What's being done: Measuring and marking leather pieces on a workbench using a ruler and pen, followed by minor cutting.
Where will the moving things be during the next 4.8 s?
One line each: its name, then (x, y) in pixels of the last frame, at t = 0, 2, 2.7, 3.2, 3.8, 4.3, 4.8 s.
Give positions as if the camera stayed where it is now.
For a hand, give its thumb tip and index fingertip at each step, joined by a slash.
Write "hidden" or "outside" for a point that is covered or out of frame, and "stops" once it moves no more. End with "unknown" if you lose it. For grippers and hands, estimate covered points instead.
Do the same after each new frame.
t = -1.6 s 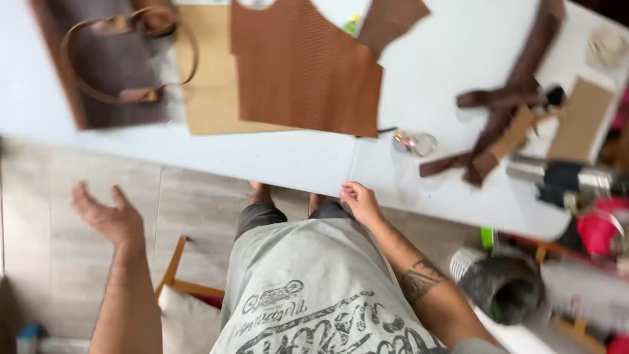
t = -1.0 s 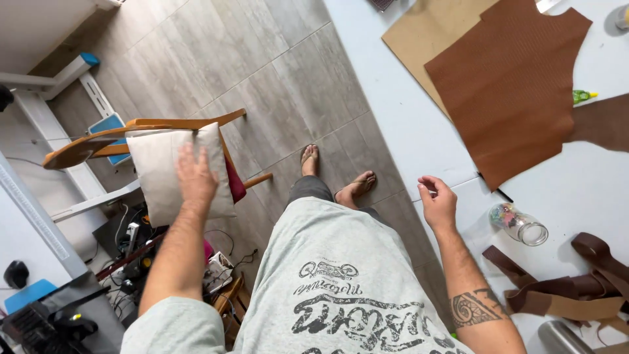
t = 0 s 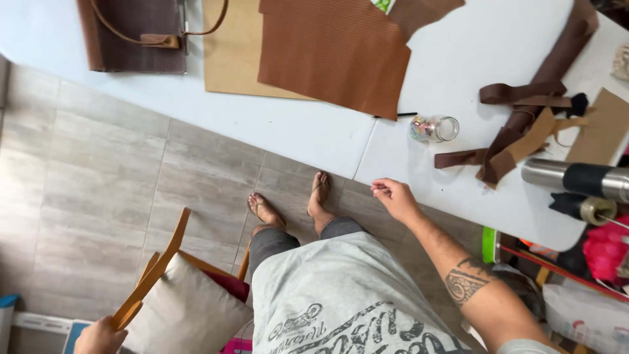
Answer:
large brown leather sheet: (332, 54) (332, 54) (332, 54) (332, 54) (332, 54) (328, 53) (316, 53)
left hand: (120, 332)/(117, 328) (197, 190)/(197, 184) (315, 164)/(321, 159) unknown
right hand: (376, 191)/(373, 184) (326, 132)/(331, 123) (298, 67)/(309, 47) (309, 55)/(314, 46) (288, 69)/(300, 44) (295, 38)/(300, 25) outside

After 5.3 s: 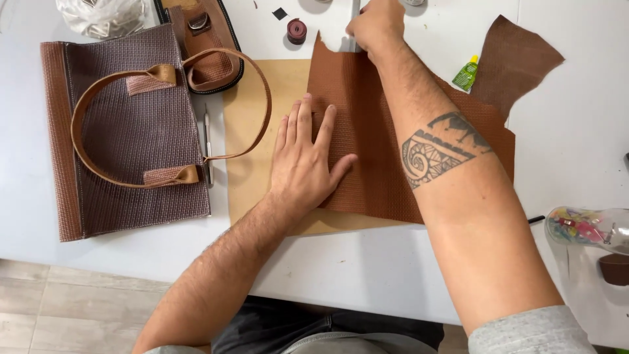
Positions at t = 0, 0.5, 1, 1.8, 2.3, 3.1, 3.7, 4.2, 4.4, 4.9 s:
large brown leather sheet: (393, 138) (409, 130) (414, 150) (535, 101) (357, 120) (350, 159) (367, 157) (413, 187) (413, 185) (392, 183)
steel ruler: (352, 29) (429, 102) (603, 267) hidden hidden (563, 203) (488, 74) (516, 55) (512, 44) (597, 228)
dark brown leather scrap: (511, 64) (511, 64) (511, 64) (511, 64) (511, 64) (511, 64) (515, 77) (546, 83) (554, 98) (583, 221)
left hand: (353, 155)/(331, 107) (348, 157)/(331, 106) (341, 149)/(350, 123) (556, 308)/(518, 189) (274, 158)/(292, 140) (232, 225)/(278, 192) (296, 237)/(290, 181) (320, 244)/(324, 195) (326, 242)/(328, 194) (325, 248)/(315, 204)

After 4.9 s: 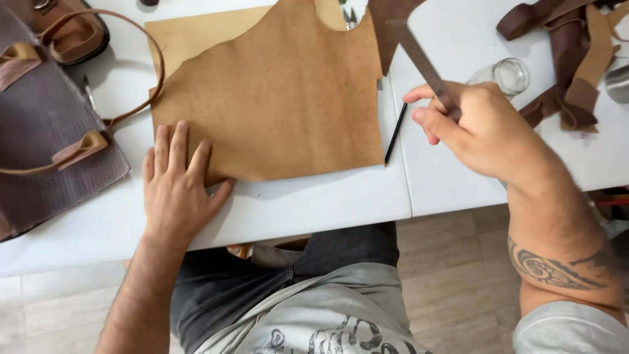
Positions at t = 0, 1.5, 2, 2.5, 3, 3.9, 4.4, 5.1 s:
large brown leather sheet: (275, 103) (272, 92) (267, 89) stops
steel ruler: (428, 69) (359, 217) (338, 200) (276, 129) (284, 146) (294, 144) (279, 143) (288, 140)
black pencil: (396, 133) (396, 133) (396, 133) (396, 133) (396, 133) (383, 153) (362, 126) (380, 125)
left hand: (231, 182)/(205, 142) (264, 166)/(254, 129) (239, 202)/(241, 195) (195, 147)/(192, 140) (226, 172)/(209, 152) (221, 161)/(210, 150) (196, 167)/(177, 144) (179, 161)/(167, 135)
right hand: (417, 111)/(417, 118) (317, 216)/(323, 202) (292, 202)/(293, 191) (338, 122)/(334, 110) (349, 140)/(343, 122) (389, 159)/(386, 162) (359, 135)/(368, 122) (371, 133)/(380, 117)

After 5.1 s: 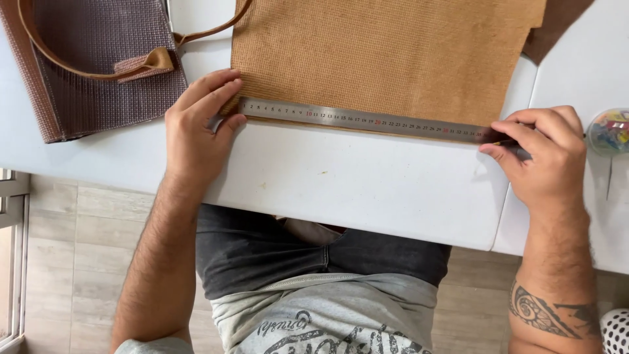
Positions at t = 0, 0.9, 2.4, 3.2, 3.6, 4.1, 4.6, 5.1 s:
steel ruler: (374, 122) (375, 123) (379, 122) (377, 123) (375, 137) (372, 125) (236, 77) (193, 64)
black pencil: (513, 145) (533, 144) (530, 143) (526, 149) (511, 177) (529, 182) (352, 157) (299, 147)
dark leather handbag: (98, 64) (98, 64) (98, 64) (98, 64) (90, 42) (92, 101) (115, 111) (142, 101)
left hand: (243, 112)/(239, 79) (245, 105)/(253, 100) (230, 110)/(246, 92) (135, 82)/(80, 49) (17, 50)/outside (69, 147)/(2, 124) (38, 26)/outside outside
right hand: (475, 140)/(497, 124) (488, 138)/(507, 124) (489, 136)/(507, 122) (486, 141)/(502, 125) (484, 159)/(485, 156) (496, 175)/(494, 171) (339, 135)/(338, 138) (290, 128)/(284, 121)

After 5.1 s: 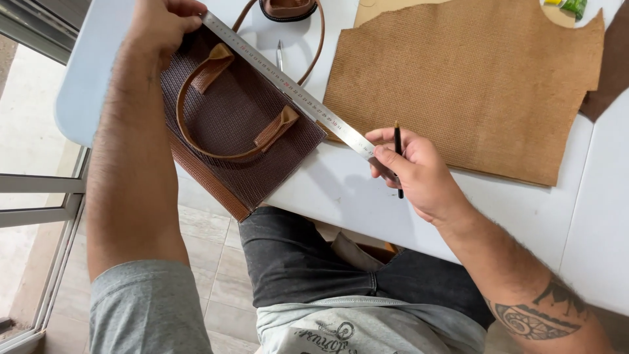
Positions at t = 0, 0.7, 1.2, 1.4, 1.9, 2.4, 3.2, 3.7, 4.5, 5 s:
steel ruler: (295, 92) (291, 93) (287, 89) (284, 85) (281, 85) (283, 86) (281, 86) (281, 87) (443, 87) (438, 146)
black pencil: (398, 160) (377, 159) (366, 152) (366, 154) (360, 157) (359, 155) (355, 157) (354, 158) (587, 156) (559, 171)
dark leather handbag: (241, 118) (243, 118) (243, 117) (240, 118) (242, 119) (242, 119) (240, 118) (239, 120) (229, 105) (229, 105)
left hand: (200, 25)/(204, 13) (201, 20)/(194, 9) (195, 23)/(182, 5) (188, 22)/(188, 13) (190, 19)/(177, 10) (194, 17)/(179, 10) (196, 19)/(180, 9) (196, 19)/(184, 13) (245, 61)/(237, 37) (287, 143)/(281, 121)
right hand: (377, 148)/(369, 143) (361, 166)/(357, 146) (349, 169)/(358, 140) (352, 159)/(360, 131) (351, 159)/(357, 137) (349, 160)/(358, 136) (347, 163)/(357, 139) (349, 163)/(358, 140) (554, 157)/(554, 144) (547, 176)/(539, 157)

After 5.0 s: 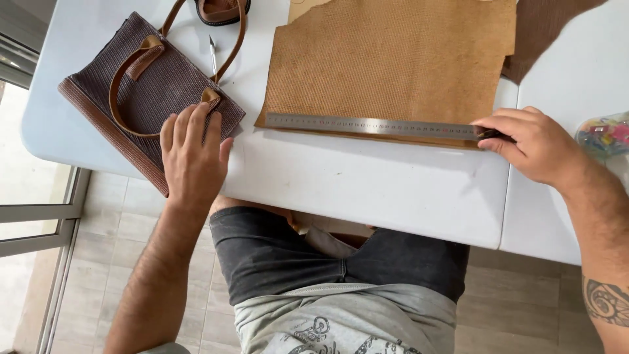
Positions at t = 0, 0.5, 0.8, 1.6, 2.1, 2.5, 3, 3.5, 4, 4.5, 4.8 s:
black pencil: (493, 135) (488, 132) (495, 135) (516, 140) stops
left hand: (233, 138)/(220, 116) (278, 127)/(277, 117) (280, 116)/(286, 114) (278, 119)/(278, 115) (279, 117)/(279, 111) (255, 109)/(262, 102) (253, 124)/(266, 103) (281, 120)/(278, 107) (284, 125)/(281, 100) (284, 124)/(279, 109) (283, 125)/(279, 109)
right hand: (483, 141)/(475, 125) (474, 138)/(471, 117) (475, 143)/(481, 119) (487, 145)/(500, 122) (490, 141)/(503, 123) (493, 138)/(499, 124) (493, 138)/(499, 125) (495, 141)/(501, 125) stops

